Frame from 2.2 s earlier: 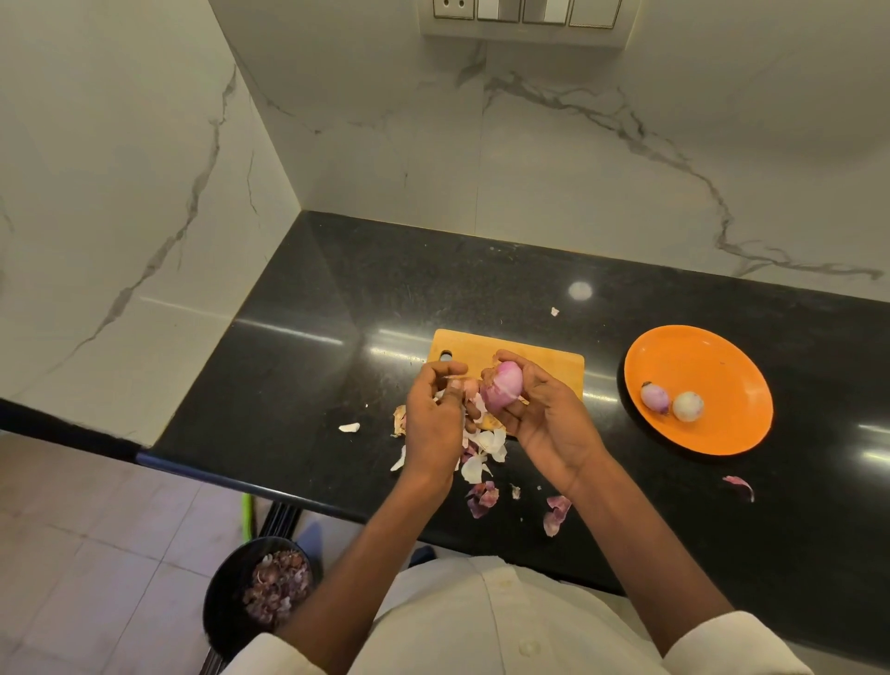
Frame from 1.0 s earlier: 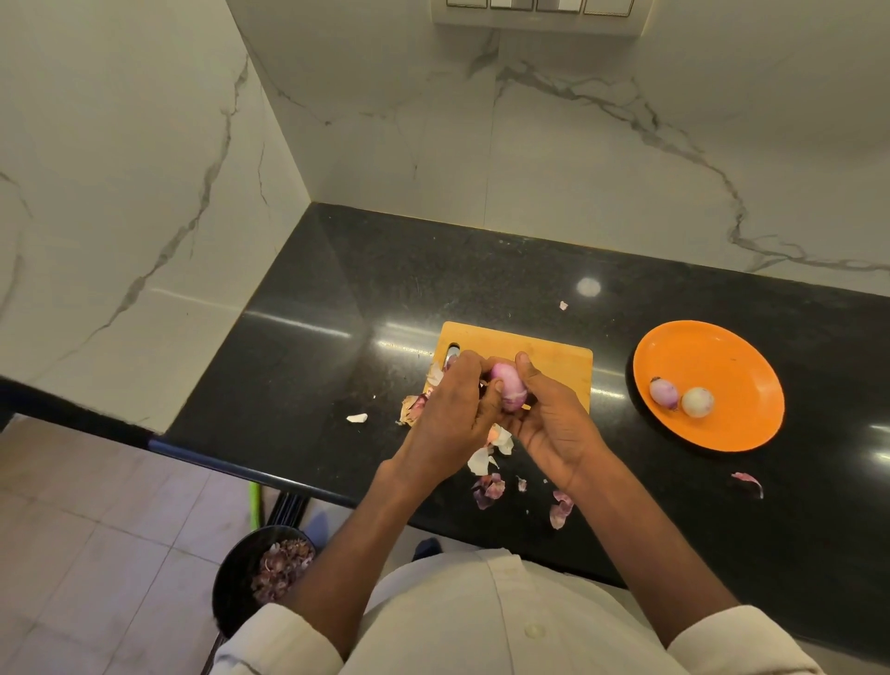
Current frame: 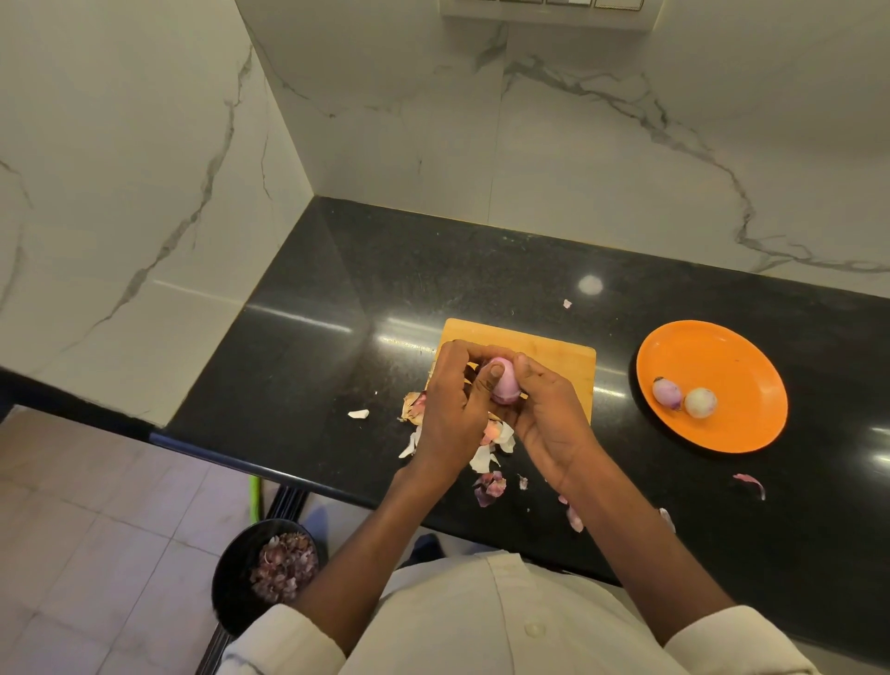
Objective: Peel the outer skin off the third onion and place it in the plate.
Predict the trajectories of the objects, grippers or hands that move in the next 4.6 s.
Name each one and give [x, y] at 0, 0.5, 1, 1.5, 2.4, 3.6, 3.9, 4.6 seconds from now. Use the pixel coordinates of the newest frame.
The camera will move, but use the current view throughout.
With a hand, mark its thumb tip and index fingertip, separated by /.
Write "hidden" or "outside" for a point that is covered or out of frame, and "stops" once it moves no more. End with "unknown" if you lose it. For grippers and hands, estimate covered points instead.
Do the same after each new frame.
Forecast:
left hand: [487, 362]/[490, 362] [484, 353]/[483, 357] [447, 358]/[460, 366] [482, 368]/[482, 369] [475, 358]/[481, 369] [453, 375]/[461, 362] [472, 365]/[480, 356] [498, 384]/[489, 376]
right hand: [518, 358]/[490, 353] [507, 370]/[498, 347] [501, 377]/[489, 354] [509, 376]/[505, 354] [499, 385]/[502, 352] [514, 375]/[508, 350] stops

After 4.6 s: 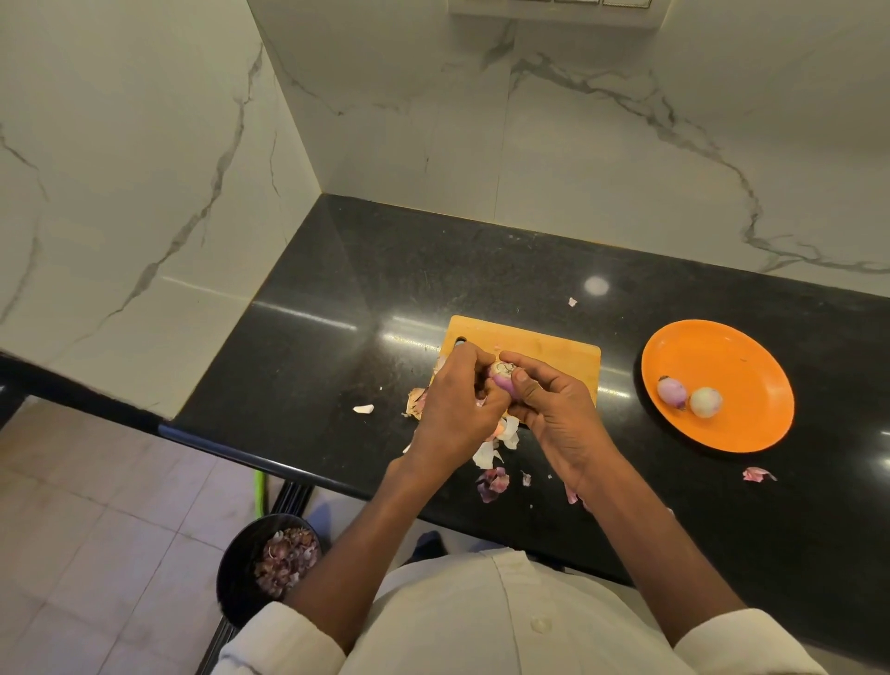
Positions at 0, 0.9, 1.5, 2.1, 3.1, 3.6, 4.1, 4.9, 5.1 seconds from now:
red onion: [505, 380] [507, 369] [499, 375] [506, 372] [511, 362] [502, 369] [478, 383] [486, 388] [494, 388]
left hand: [503, 379]/[494, 372] [479, 363]/[487, 354] [464, 360]/[476, 363] [456, 363]/[458, 361] [486, 354]/[494, 347] [477, 351]/[493, 355] [455, 341]/[484, 359] [478, 351]/[492, 372] [485, 350]/[494, 371]
right hand: [514, 374]/[504, 357] [519, 371]/[512, 350] [501, 386]/[498, 354] [513, 379]/[505, 364] [498, 389]/[509, 342] [490, 382]/[510, 348] [492, 385]/[494, 359] [494, 397]/[489, 366] [500, 395]/[500, 376]

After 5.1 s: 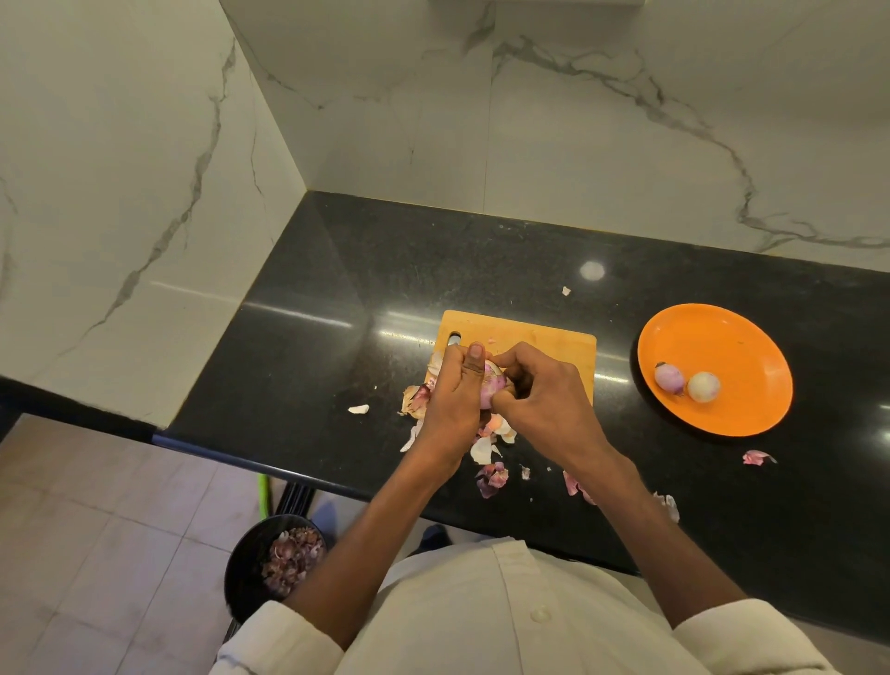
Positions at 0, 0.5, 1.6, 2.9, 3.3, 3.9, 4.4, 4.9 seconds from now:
red onion: [488, 384] [478, 374] [475, 378] [483, 381] [478, 370] [469, 377] [490, 364] [500, 366]
left hand: [477, 346]/[488, 366] [451, 347]/[481, 355] [461, 342]/[482, 355] [462, 348]/[485, 363] [453, 339]/[483, 352] [443, 344]/[473, 353] [474, 346]/[482, 339] [473, 360]/[486, 360]
right hand: [494, 390]/[493, 371] [510, 373]/[505, 365] [475, 381]/[474, 348] [484, 382]/[491, 368] [502, 373]/[497, 357] [507, 367]/[502, 355] [496, 359]/[495, 341] [520, 352]/[507, 340]

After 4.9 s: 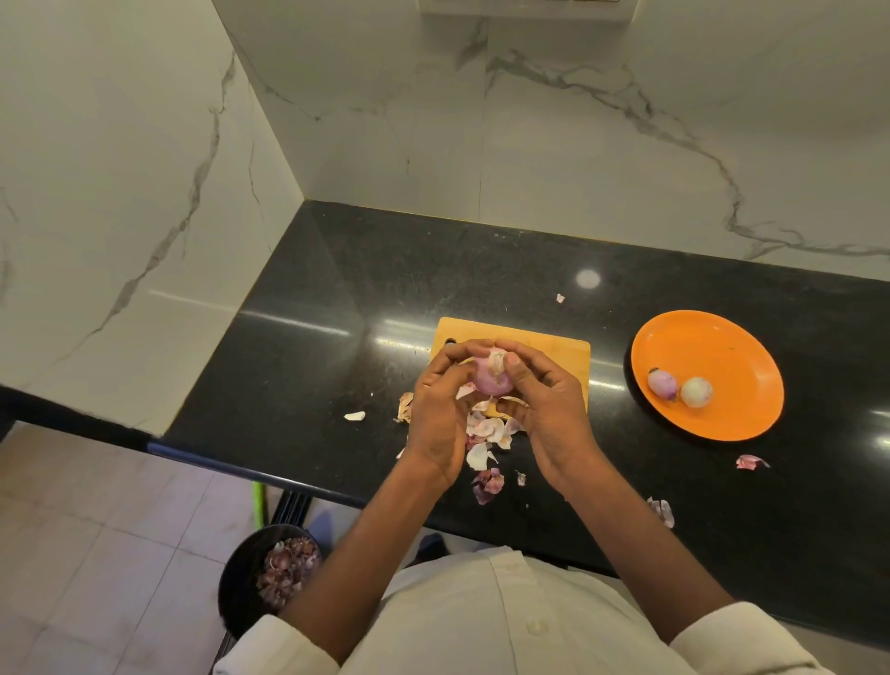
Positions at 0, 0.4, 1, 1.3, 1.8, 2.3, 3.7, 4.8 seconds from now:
red onion: [494, 372] [500, 371] [508, 365] [512, 372] [519, 377] [498, 373] [510, 375] [503, 372]
left hand: [468, 365]/[480, 365] [448, 403]/[447, 406] [495, 359]/[493, 349] [494, 370]/[495, 354] [468, 356]/[482, 350] [470, 351]/[510, 354] [493, 368]/[516, 347] [488, 368]/[508, 352]
right hand: [514, 357]/[501, 346] [519, 354]/[504, 346] [523, 344]/[507, 339] [526, 346]/[508, 341] [539, 337]/[517, 354] [504, 363]/[509, 353] [512, 382]/[500, 355] [512, 387]/[498, 356]

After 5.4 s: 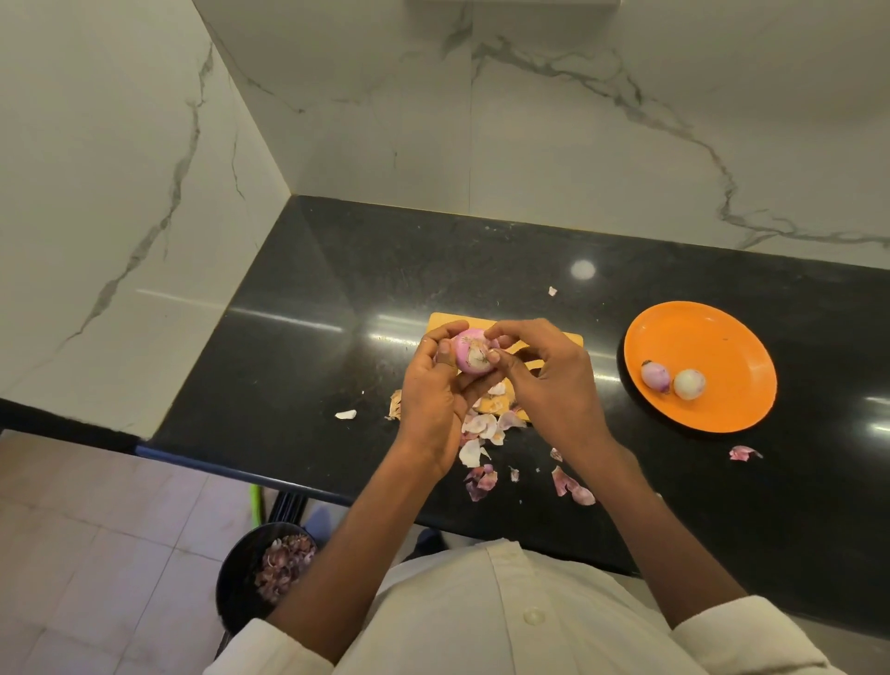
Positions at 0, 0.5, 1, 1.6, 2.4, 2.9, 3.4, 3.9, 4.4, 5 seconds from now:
left hand: [444, 340]/[469, 333] [442, 342]/[478, 357] [442, 339]/[474, 353] [434, 331]/[466, 330] [432, 333]/[465, 333] [440, 330]/[458, 315] [474, 343]/[479, 328] [476, 352]/[472, 332] [437, 343]/[468, 346] [449, 341]/[471, 344]
right hand: [494, 357]/[491, 336] [474, 394]/[483, 368] [482, 374]/[491, 358] [489, 355]/[486, 345] [497, 353]/[498, 352] [481, 338]/[488, 324] [504, 336]/[504, 328] [525, 315]/[508, 323] [476, 361]/[469, 343] [469, 358]/[471, 351]

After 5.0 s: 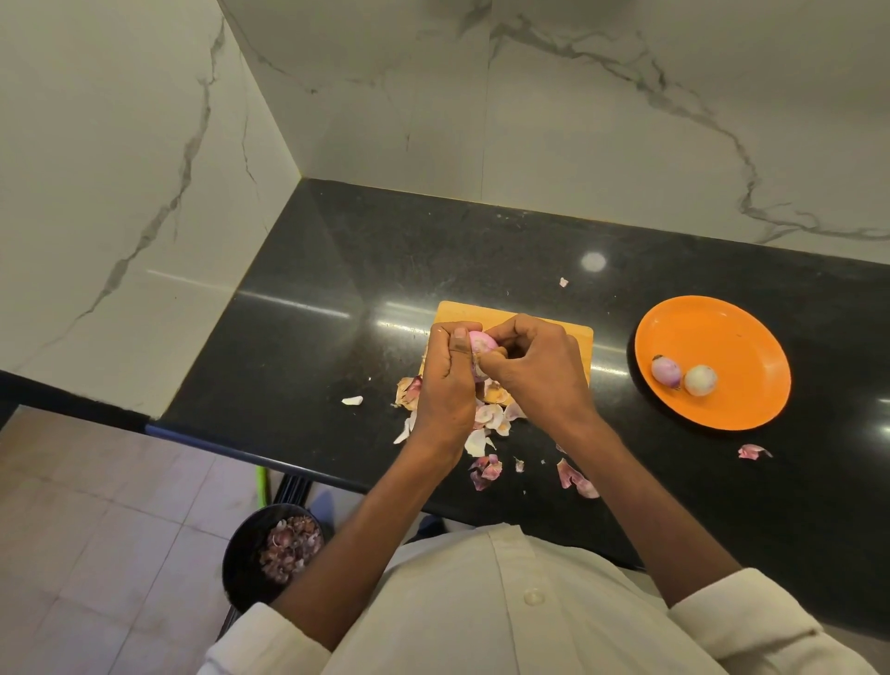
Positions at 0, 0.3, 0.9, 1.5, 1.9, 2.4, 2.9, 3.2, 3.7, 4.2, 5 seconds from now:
red onion: [480, 351] [479, 351] [469, 336] [469, 335] [476, 337] [471, 342] [466, 354] [472, 356] [472, 348] [446, 361] [469, 370]
left hand: [459, 330]/[481, 334] [457, 328]/[482, 332] [442, 315]/[470, 318] [446, 312]/[470, 314] [449, 317]/[475, 316] [444, 314]/[476, 322] [434, 317]/[481, 348] [451, 318]/[488, 346] [436, 325]/[480, 328] [422, 331]/[462, 343] [445, 327]/[481, 354]
right hand: [478, 348]/[480, 341] [479, 351]/[483, 342] [477, 335]/[475, 317] [475, 337]/[476, 321] [493, 346]/[482, 329] [501, 339]/[492, 331] [475, 352]/[472, 329] [488, 350]/[481, 326] [506, 336]/[497, 320] [505, 376]/[498, 358] [478, 364]/[472, 344]

